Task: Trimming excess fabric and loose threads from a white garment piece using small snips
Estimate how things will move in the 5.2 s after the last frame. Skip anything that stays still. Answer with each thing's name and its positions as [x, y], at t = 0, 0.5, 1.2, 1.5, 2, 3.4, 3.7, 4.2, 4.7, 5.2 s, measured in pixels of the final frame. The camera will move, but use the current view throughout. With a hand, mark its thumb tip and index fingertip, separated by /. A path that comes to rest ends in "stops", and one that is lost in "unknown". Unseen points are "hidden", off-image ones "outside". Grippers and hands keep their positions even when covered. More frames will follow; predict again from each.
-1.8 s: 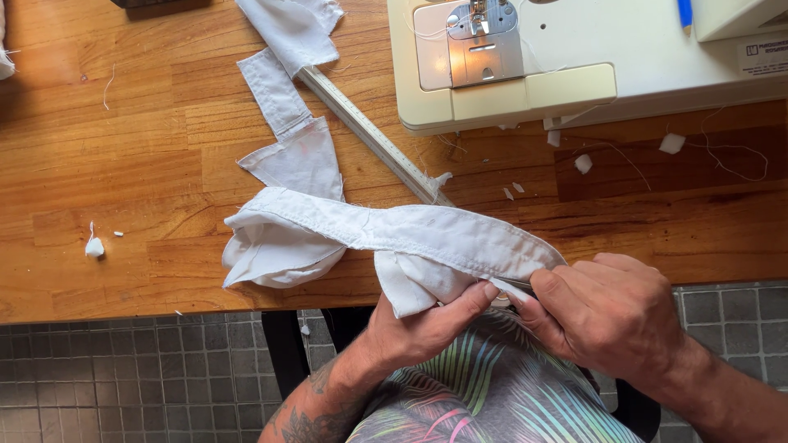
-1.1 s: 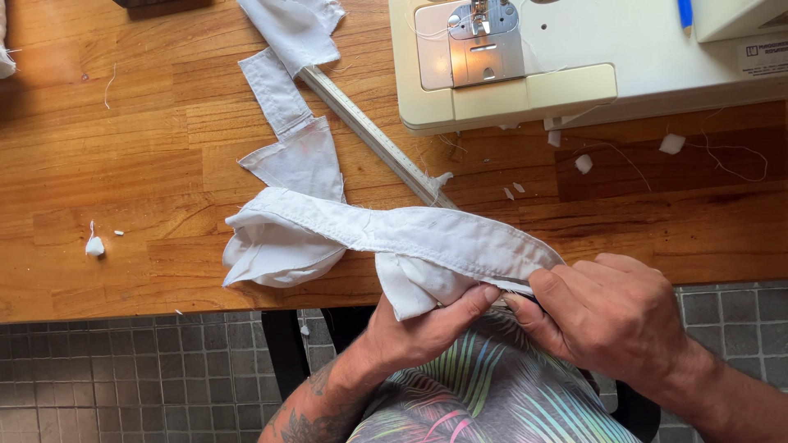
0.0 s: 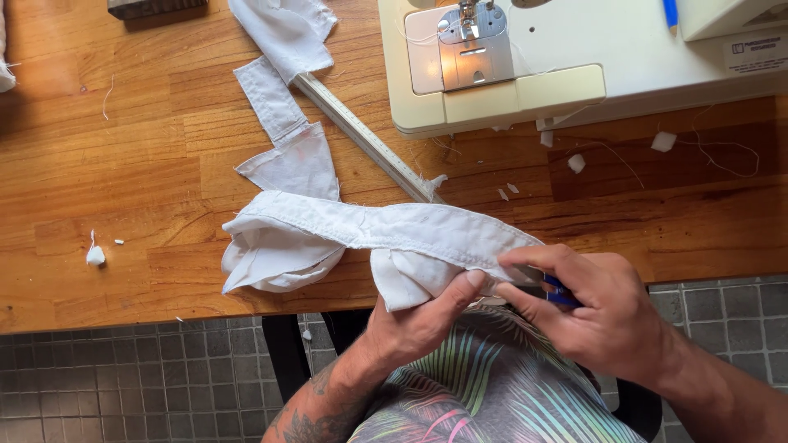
blue-handled thread snips: [550, 289] [525, 298] [519, 290] [521, 289] [518, 289] [514, 295] stops
left hand: [478, 273]/[484, 259] [478, 272]/[485, 258] [475, 277]/[489, 266] [470, 273]/[481, 262] [477, 278]/[487, 265] [481, 291]/[491, 276] [483, 292]/[493, 289] [484, 297]/[493, 279] stops
right hand: [505, 300]/[508, 260] [509, 310]/[527, 286] [507, 304]/[530, 298] [510, 303]/[532, 296] [508, 302]/[529, 296] [508, 309]/[528, 291] [506, 309]/[529, 293] [504, 311]/[523, 289] stops

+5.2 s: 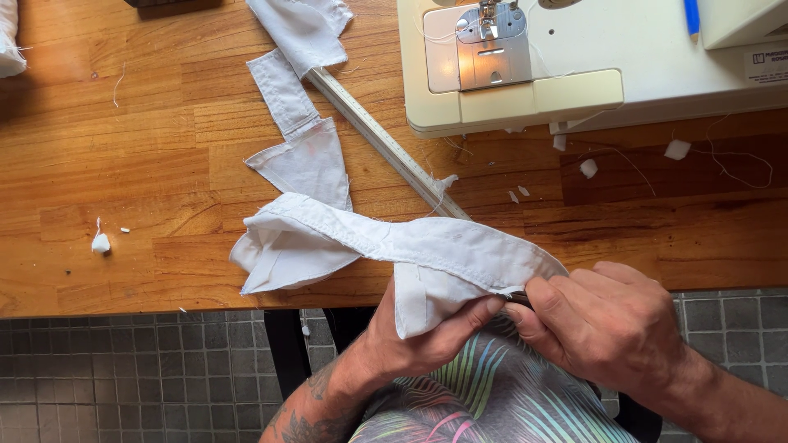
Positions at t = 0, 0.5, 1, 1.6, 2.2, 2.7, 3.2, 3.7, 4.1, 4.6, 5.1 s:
long white garment piece: [409, 244] [409, 246] [410, 245] [409, 245] [409, 245] [407, 236] [397, 223] [379, 206] [363, 196] [395, 210] [399, 221]
blue-handled thread snips: [522, 298] [521, 299] [519, 296] [519, 298] [519, 297] [510, 282] [533, 256] [511, 227] [556, 241] [606, 190] [598, 170]
left hand: [499, 300]/[504, 285] [497, 302]/[505, 282] [496, 298]/[507, 279] [495, 300]/[507, 276] [497, 299]/[511, 274] [490, 281]/[505, 262] [479, 267]/[489, 252] [389, 229]/[403, 230] [355, 227]/[323, 188] [390, 250]/[372, 210] [421, 269]/[428, 245]
right hand: [513, 313]/[529, 290] [513, 313]/[531, 296] [513, 309]/[534, 297] [514, 315]/[531, 296] [510, 312]/[532, 295] [504, 293]/[523, 281] [485, 275]/[477, 214] [460, 261]/[473, 220] [518, 269]/[550, 276] [565, 205]/[592, 216] [559, 191]/[608, 146]

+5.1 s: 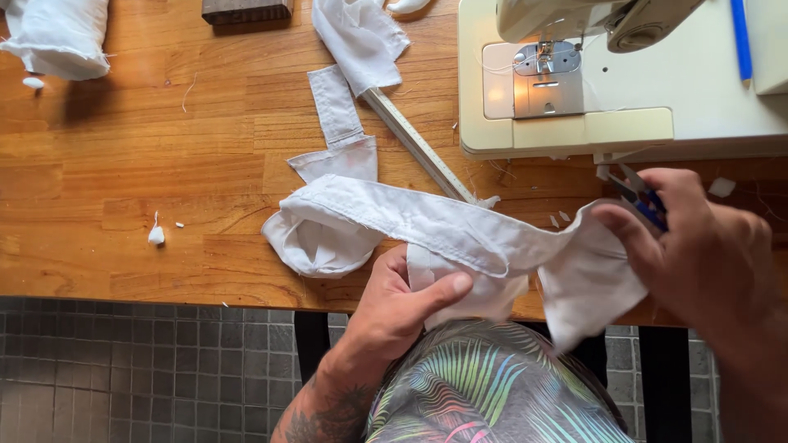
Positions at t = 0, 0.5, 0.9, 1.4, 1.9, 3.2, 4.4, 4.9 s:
long white garment piece: [443, 234] [452, 241] [454, 244] [451, 242] [453, 243] [456, 248] stops
blue-handled thread snips: [643, 201] [546, 306] stops
left hand: [468, 281]/[473, 258] [483, 292]/[478, 279] [488, 298]/[481, 290] [487, 296]/[486, 278] [490, 296]/[483, 285] [498, 301]/[490, 290] [507, 301]/[498, 290] [507, 300]/[497, 288]
right hand: [602, 218]/[653, 178] [530, 322]/[553, 299] [527, 326]/[550, 301] [533, 318]/[557, 301] [530, 321]/[558, 305] [524, 319]/[561, 306] [527, 317]/[570, 307] [527, 318]/[576, 312]

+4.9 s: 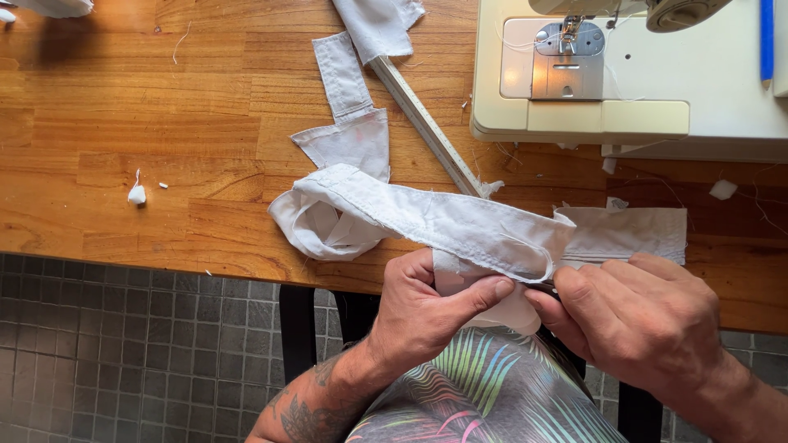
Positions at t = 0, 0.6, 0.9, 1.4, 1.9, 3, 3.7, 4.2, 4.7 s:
left hand: [507, 286]/[497, 273] [508, 288]/[497, 282] [501, 284]/[495, 274] [503, 285]/[500, 278] [505, 284]/[503, 280] [511, 288]/[508, 286] [512, 290]/[504, 291] [513, 288]/[487, 306] [510, 287]/[510, 287]

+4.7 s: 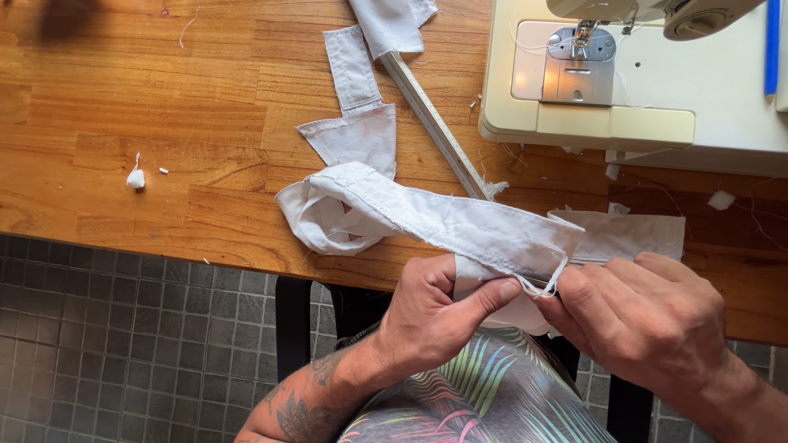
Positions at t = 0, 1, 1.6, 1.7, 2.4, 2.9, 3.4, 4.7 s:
left hand: [514, 286]/[514, 287] [513, 287]/[496, 307] [503, 283]/[486, 311] [507, 285]/[489, 310] [490, 270]/[485, 295] [498, 274]/[475, 289] [504, 280]/[485, 293] [503, 282]/[498, 282]

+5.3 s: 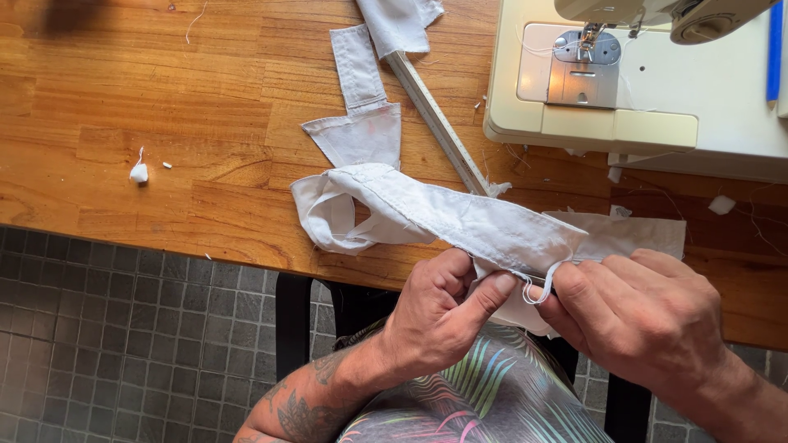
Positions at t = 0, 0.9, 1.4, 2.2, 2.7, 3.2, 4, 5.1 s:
long white garment piece: [474, 228] [473, 225] [475, 228] [473, 228] [473, 228] [474, 227] [473, 229] [494, 231]
blue-handled thread snips: [540, 282] [538, 273] [539, 277] [534, 276] [535, 278] [535, 275] [532, 274] [616, 235]
left hand: [509, 282]/[500, 290] [508, 278]/[492, 292] [511, 281]/[493, 298] [509, 281]/[489, 298] [506, 281]/[482, 298] [508, 280]/[489, 295] [506, 280]/[480, 300] [457, 231]/[418, 159]
right hand: [532, 295]/[576, 292] [534, 288]/[584, 294] [533, 294]/[584, 298] [526, 289]/[577, 297] [529, 291]/[577, 294] [526, 290]/[571, 290] [526, 285]/[574, 298] [565, 247]/[595, 252]

